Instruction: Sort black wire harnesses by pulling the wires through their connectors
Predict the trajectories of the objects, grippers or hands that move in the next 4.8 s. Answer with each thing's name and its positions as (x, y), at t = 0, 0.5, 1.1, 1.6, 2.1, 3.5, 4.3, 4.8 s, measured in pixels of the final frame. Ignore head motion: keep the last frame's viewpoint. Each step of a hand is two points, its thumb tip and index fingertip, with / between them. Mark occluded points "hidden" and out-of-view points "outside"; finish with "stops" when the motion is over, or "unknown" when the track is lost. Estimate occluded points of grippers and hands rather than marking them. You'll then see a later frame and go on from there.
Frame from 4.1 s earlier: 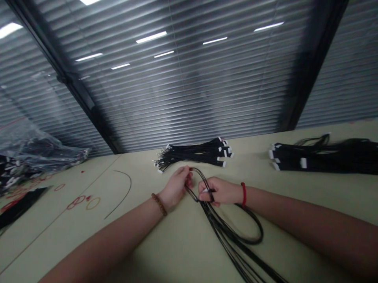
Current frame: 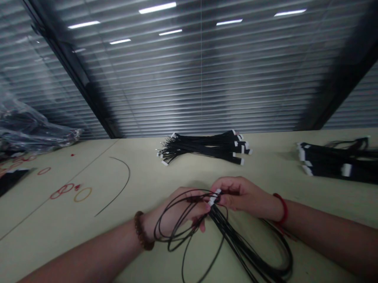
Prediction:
black wire harness with white connectors: (220, 222) (213, 220) (207, 229) (214, 228) (221, 222) (239, 237) (226, 245) (227, 241)
left hand: (213, 206)/(212, 211) (217, 197)/(212, 210) (205, 198)/(207, 204) (210, 201)/(205, 209) (210, 195)/(207, 206) (244, 273)/(230, 263) (232, 273)/(231, 255) (218, 221)/(214, 214)
right hand: (216, 201)/(210, 199) (218, 215)/(205, 198) (160, 182)/(160, 173) (172, 145)/(176, 157) (255, 252)/(252, 266) (217, 214)/(221, 220) (222, 206)/(221, 209) (213, 200)/(213, 205)

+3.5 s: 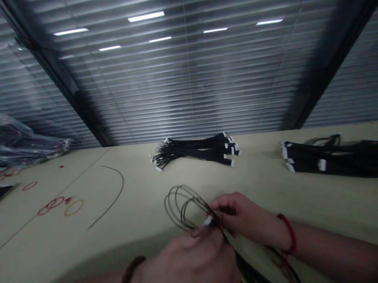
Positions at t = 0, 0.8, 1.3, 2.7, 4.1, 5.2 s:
black wire harness with white connectors: (224, 236) (213, 244) (215, 241) (215, 235) (207, 225) (205, 222)
left hand: (225, 268)/(215, 261) (217, 270)/(217, 254) (206, 223)/(204, 216) (213, 222)/(207, 211) (199, 206)/(197, 191) (200, 207)/(197, 192)
right hand: (207, 216)/(210, 222) (209, 209)/(210, 212) (202, 204)/(202, 208) (209, 206)/(209, 213) (211, 219)/(213, 236) (256, 158)/(253, 177)

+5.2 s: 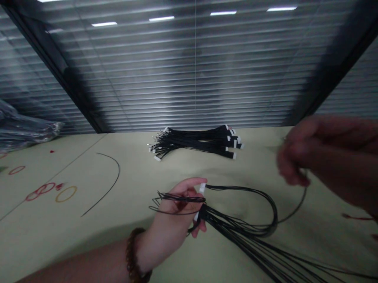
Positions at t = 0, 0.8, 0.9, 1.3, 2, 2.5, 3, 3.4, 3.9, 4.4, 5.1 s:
black wire harness with white connectors: (216, 217) (216, 223) (216, 223) (219, 230) (211, 218) (214, 214) (215, 217) (221, 230) (221, 229) (221, 231) (217, 227)
left hand: (207, 200)/(203, 183) (211, 206)/(208, 190) (212, 205)/(207, 191) (219, 212)/(212, 196) (209, 201)/(203, 186) (206, 196)/(203, 184) (209, 200)/(204, 185) (215, 207)/(213, 199) (220, 208)/(215, 199) (217, 209)/(217, 201) (216, 211)/(212, 195)
right hand: (290, 145)/(278, 168) (232, 203)/(234, 211) (232, 206)/(231, 212) (231, 211)/(232, 220) (219, 214)/(215, 226) (279, 164)/(268, 193) (285, 144)/(269, 171) (231, 206)/(233, 218) (229, 205)/(234, 222) (230, 208)/(232, 219) (223, 172)/(234, 172)

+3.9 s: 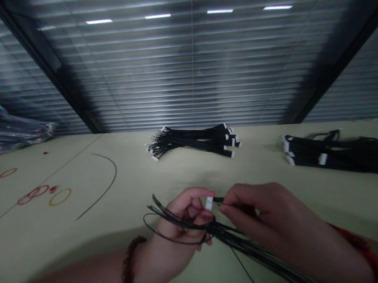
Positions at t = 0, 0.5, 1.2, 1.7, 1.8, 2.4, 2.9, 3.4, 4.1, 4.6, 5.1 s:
black wire harness with white connectors: (220, 232) (220, 233) (216, 229) (212, 218) (212, 221) (210, 221) (215, 222) (217, 230) (211, 224) (214, 219) (216, 223)
left hand: (218, 210)/(214, 200) (216, 210)/(216, 202) (214, 213)/(211, 196) (206, 198)/(200, 185) (207, 201)/(202, 187) (205, 202)/(200, 187) (208, 202)/(203, 187) (210, 209)/(210, 197) (213, 210)/(208, 195) (210, 203)/(203, 191) (211, 209)/(204, 191)
right hand: (228, 206)/(233, 224) (229, 209)/(231, 220) (221, 172)/(232, 172) (238, 215)/(252, 233) (224, 219)/(229, 236) (291, 165)/(285, 185) (259, 184)/(264, 201) (233, 208)/(233, 219) (225, 227)/(223, 237) unknown

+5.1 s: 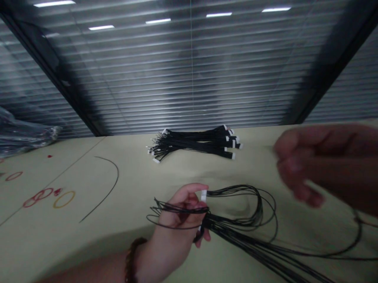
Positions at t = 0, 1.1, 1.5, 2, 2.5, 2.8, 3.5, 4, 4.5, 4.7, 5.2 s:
black wire harness with white connectors: (216, 223) (218, 231) (220, 237) (218, 238) (213, 222) (212, 223) (213, 228) (214, 228) (213, 222) stops
left hand: (212, 210)/(204, 192) (210, 211)/(212, 198) (215, 215)/(218, 203) (218, 223)/(216, 205) (210, 204)/(204, 190) (209, 205)/(205, 194) (208, 206)/(209, 196) (212, 206)/(208, 198) (209, 208)/(203, 192) (208, 204)/(203, 191) (207, 205)/(203, 191)
right hand: (281, 158)/(271, 179) (233, 206)/(227, 216) (230, 212)/(223, 215) (221, 179)/(229, 174) (229, 226)/(229, 245) (224, 223)/(228, 243) (225, 229)/(218, 252) (240, 204)/(246, 234) (291, 152)/(317, 163) (266, 239)/(240, 223) (298, 146)/(289, 187)

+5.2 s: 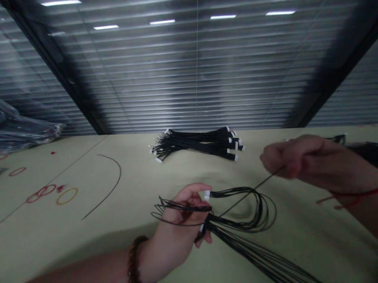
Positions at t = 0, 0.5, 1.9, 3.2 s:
right hand: (310, 149)/(297, 190) (266, 185)/(272, 196) (240, 236)/(237, 250) unknown

